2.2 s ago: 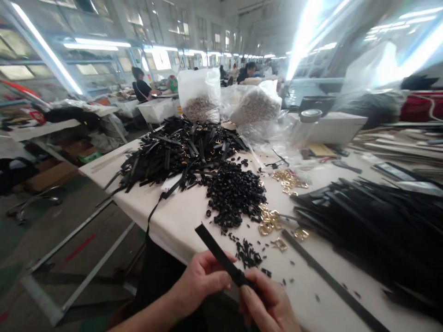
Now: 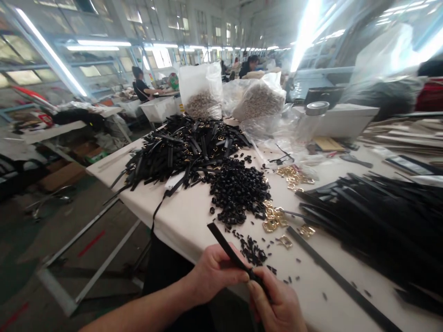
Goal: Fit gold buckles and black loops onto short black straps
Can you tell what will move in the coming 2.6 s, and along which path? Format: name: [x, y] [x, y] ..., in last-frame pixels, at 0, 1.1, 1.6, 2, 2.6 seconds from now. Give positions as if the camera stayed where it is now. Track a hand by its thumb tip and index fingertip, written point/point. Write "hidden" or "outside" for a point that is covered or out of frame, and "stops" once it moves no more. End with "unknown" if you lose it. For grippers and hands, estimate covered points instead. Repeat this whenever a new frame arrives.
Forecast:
short black strap: [336, 276] [329, 267] [351, 300] [302, 279] [279, 278]
left hand: [254, 281]/[252, 273] [200, 191]/[201, 186] [261, 257]/[254, 236] outside outside
right hand: [253, 283]/[248, 289] [340, 276]/[338, 268] [350, 290]/[344, 294] [318, 278]/[303, 276] [281, 261]/[279, 269]

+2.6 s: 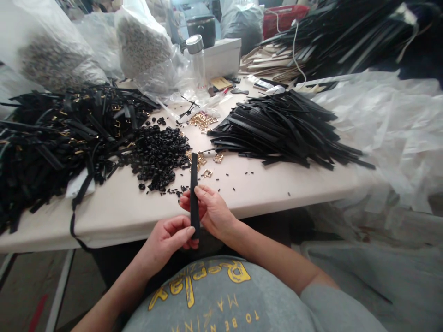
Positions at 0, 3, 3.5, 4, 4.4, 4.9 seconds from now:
short black strap: [195, 196] hidden hidden [185, 226] [187, 225] [203, 214]

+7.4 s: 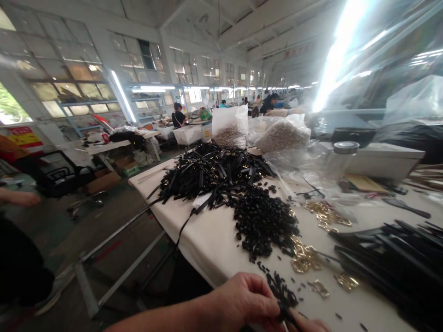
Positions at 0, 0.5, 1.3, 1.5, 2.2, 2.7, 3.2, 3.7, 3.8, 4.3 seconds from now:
short black strap: [289, 319] outside outside outside outside outside outside [323, 327] [321, 327] [318, 328]
gold buckle: [318, 289] [318, 289] [318, 289] [318, 289] [318, 289] [321, 286] [320, 294] [307, 294] [303, 296] [311, 321]
small black loop: [282, 309] [283, 320] outside outside [309, 331] hidden hidden hidden hidden hidden
left hand: [281, 306]/[272, 300] outside/[280, 323] [285, 331]/[277, 330] outside [305, 315]/[295, 309] [323, 289]/[320, 288] [332, 304]/[319, 294] [315, 303]/[303, 288] [314, 303]/[303, 290] [314, 324]/[308, 303]

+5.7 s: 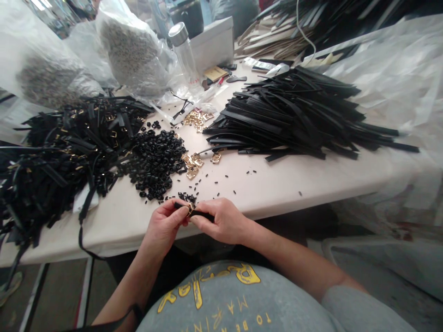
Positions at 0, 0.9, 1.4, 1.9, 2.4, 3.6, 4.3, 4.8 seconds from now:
short black strap: [201, 214] [195, 213] [191, 207] [188, 211] [189, 214] [189, 222] stops
gold buckle: [190, 209] [191, 214] [193, 212] [191, 215] [191, 216] [186, 222] [189, 218] [190, 219]
left hand: [188, 208]/[185, 209] [186, 214]/[186, 210] [191, 212]/[188, 209] [185, 213]/[183, 210] [187, 215]/[184, 210] [184, 216]/[180, 216] [186, 220]/[182, 217] [188, 228]/[184, 216]
right hand: [194, 219]/[193, 224] [194, 218]/[194, 224] [196, 213]/[197, 224] [195, 218]/[193, 228] [196, 219]/[197, 231] [193, 226]/[192, 235] [193, 220]/[199, 230] [193, 221]/[200, 233]

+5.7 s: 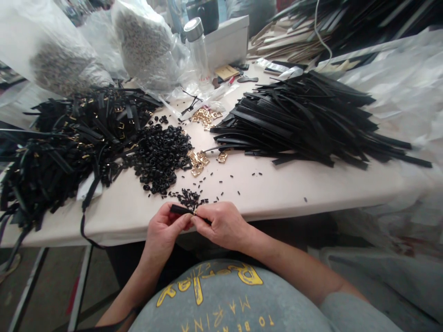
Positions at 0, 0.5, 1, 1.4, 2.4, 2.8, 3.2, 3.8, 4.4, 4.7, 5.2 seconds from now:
short black strap: [195, 214] [196, 226] [186, 224] [188, 215] [204, 158] [197, 166] [195, 168] [191, 172] [185, 180] [186, 183] [184, 189]
gold buckle: [193, 212] [192, 224] [184, 221] [186, 214] [208, 192] [207, 194] hidden hidden hidden hidden hidden
small black loop: hidden hidden hidden hidden [208, 177] [202, 176] [201, 179] [197, 182] [190, 185] [190, 186] [187, 191]
small black loop: hidden hidden hidden hidden hidden [121, 168] [140, 177] [187, 189] [190, 192] [195, 196] [191, 201]
left hand: [191, 215]/[185, 213] [184, 227]/[189, 211] [181, 229]/[184, 222] [185, 221]/[184, 219] [190, 203]/[195, 197] [122, 170]/[124, 167] [140, 172]/[139, 175] [187, 189]/[186, 192] [190, 195]/[185, 189] [193, 202]/[191, 197] [190, 204]/[191, 202]
right hand: [194, 219]/[202, 229] [193, 226]/[199, 237] [190, 222]/[203, 229] [189, 213]/[199, 214] [208, 184]/[203, 187] [205, 188]/[204, 194] [204, 188]/[206, 195] [201, 190]/[204, 196] [199, 198]/[205, 204] [200, 199]/[208, 207] [199, 203]/[206, 209]

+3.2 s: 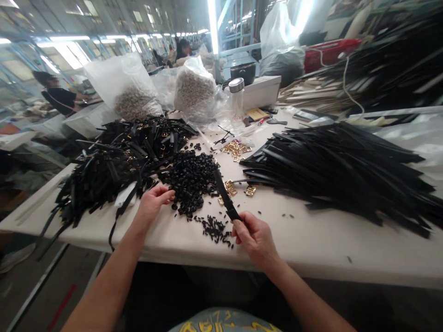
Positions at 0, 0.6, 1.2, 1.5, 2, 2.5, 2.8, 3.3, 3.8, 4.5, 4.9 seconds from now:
short black strap: [227, 199] [223, 202] [216, 209] [216, 212] [213, 218] [217, 211] [227, 212] [228, 216] stops
small black loop: [231, 211] [227, 213] [220, 215] [219, 216] [215, 221] [218, 212] [228, 211] stops
small black loop: [172, 196] [218, 219] [220, 223] [224, 228] [219, 232] [219, 229] [217, 225] [216, 228] [216, 233] [220, 232] [220, 232]
left hand: [174, 191]/[170, 194] [220, 220]/[215, 221] [221, 226]/[215, 218] [221, 234]/[220, 228] [217, 235]/[219, 233] [219, 226]/[214, 224] [219, 223]/[211, 221] [218, 228]/[215, 224] [217, 226]/[211, 225] [219, 235]/[217, 227] [219, 234]/[218, 228]
right hand: [234, 221]/[234, 229] [231, 223]/[232, 229] [227, 230]/[233, 239] [228, 232]/[235, 242] [226, 236]/[233, 245] [225, 229]/[223, 224] [222, 232]/[220, 221] [223, 235]/[220, 228] [220, 238]/[219, 229] [222, 237]/[224, 239] [221, 235]/[223, 236]

